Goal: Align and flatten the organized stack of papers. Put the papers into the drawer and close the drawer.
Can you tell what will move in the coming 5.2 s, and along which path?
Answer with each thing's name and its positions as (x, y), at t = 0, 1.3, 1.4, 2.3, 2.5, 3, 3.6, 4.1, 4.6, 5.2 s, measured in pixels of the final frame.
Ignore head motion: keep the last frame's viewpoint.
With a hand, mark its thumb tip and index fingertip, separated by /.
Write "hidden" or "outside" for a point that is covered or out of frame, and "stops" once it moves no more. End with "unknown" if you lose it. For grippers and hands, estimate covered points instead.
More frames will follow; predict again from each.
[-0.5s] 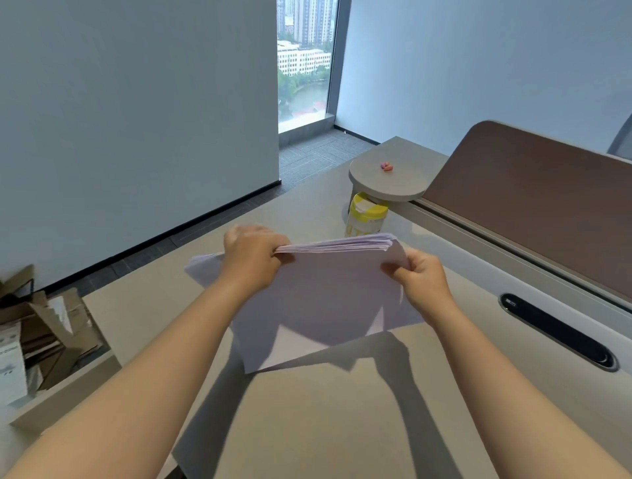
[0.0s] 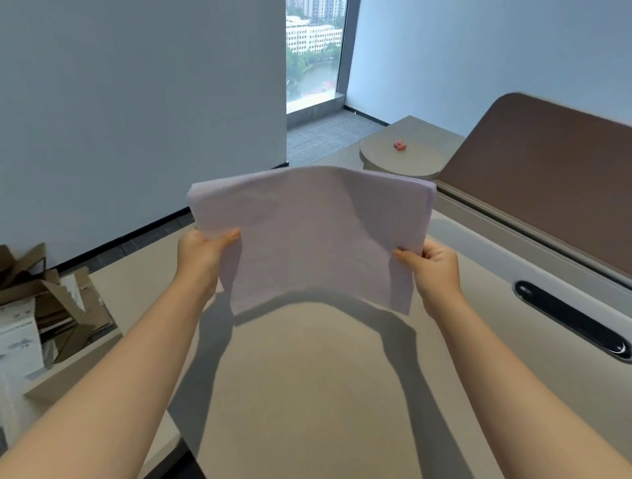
stack of white papers: (314, 237) (288, 283) (270, 299) outside (6, 450) (123, 398) (139, 410) (139, 410) hidden hidden
light wooden drawer: (99, 405) (99, 405) (99, 405) (99, 405) (99, 405) (99, 405) (99, 405) outside (86, 400) (121, 383)
left hand: (237, 232)/(231, 215) (190, 279)/(206, 280) (162, 300)/(172, 299) outside outside (82, 425)/(90, 408) (106, 421)/(82, 419) (55, 446)/(42, 453) (134, 386)/(137, 375) (157, 367)/(162, 362)
right hand: (393, 251)/(390, 247) (377, 278)/(376, 279) (358, 284)/(358, 284) (164, 350)/(178, 333) (170, 350)/(175, 335) (173, 329)/(171, 314) (172, 331)/(173, 315) (176, 340)/(173, 318) (176, 341)/(169, 319) (176, 341)/(168, 319)

